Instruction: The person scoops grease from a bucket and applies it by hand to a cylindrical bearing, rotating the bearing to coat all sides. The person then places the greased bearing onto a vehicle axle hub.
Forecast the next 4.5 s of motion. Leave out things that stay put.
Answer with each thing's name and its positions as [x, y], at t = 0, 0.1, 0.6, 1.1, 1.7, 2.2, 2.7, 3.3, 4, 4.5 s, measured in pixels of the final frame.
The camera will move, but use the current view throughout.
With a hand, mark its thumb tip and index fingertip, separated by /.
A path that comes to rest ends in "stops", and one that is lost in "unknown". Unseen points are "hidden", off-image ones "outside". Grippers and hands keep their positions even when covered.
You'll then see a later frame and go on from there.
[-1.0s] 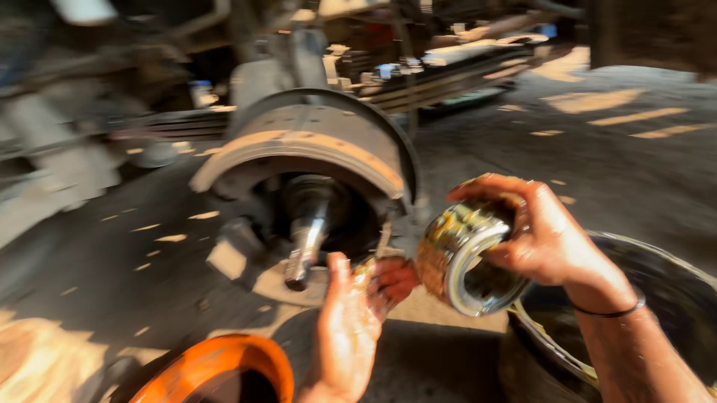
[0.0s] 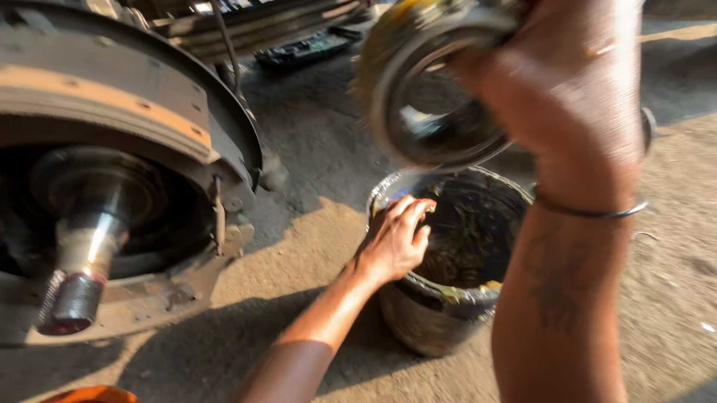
greased cylindrical metal bearing: [443, 84] [478, 75] [470, 77] [442, 81] [368, 123] [62, 309] [131, 277] [124, 268] [127, 247] [140, 223]
left hand: [421, 225]/[425, 209] [432, 221]/[430, 215] [441, 250]/[422, 248] [418, 276]/[405, 257] [368, 328]/[365, 289] [154, 332]/[184, 321] [130, 311]/[156, 288] [143, 300]/[163, 272] [124, 293]/[136, 259] [114, 269]/[122, 237]
right hand: [446, 58]/outside [486, 56]/[502, 7] [470, 59]/outside [435, 58]/outside [360, 106]/[346, 42] [55, 302]/[10, 252] [82, 288]/[58, 244] [93, 294]/[101, 230] [147, 257]/[123, 202] [172, 235]/[166, 194]

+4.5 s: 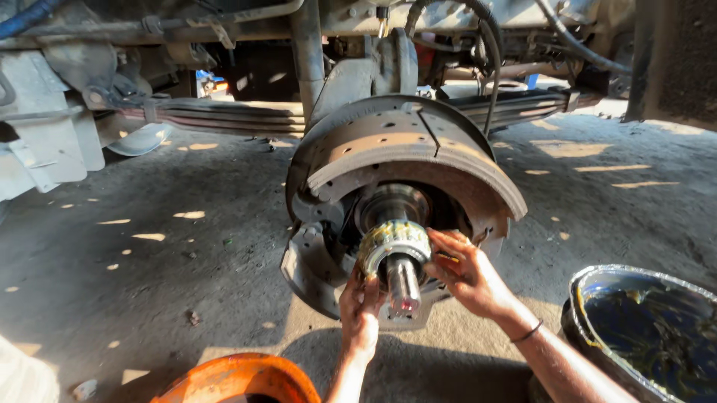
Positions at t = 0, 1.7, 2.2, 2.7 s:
left hand: [370, 279]/[368, 256] [316, 304]/[301, 285] [341, 295]/[328, 280] [366, 287]/[361, 261]
right hand: [425, 267]/[422, 232] [337, 262]/[345, 231] unknown

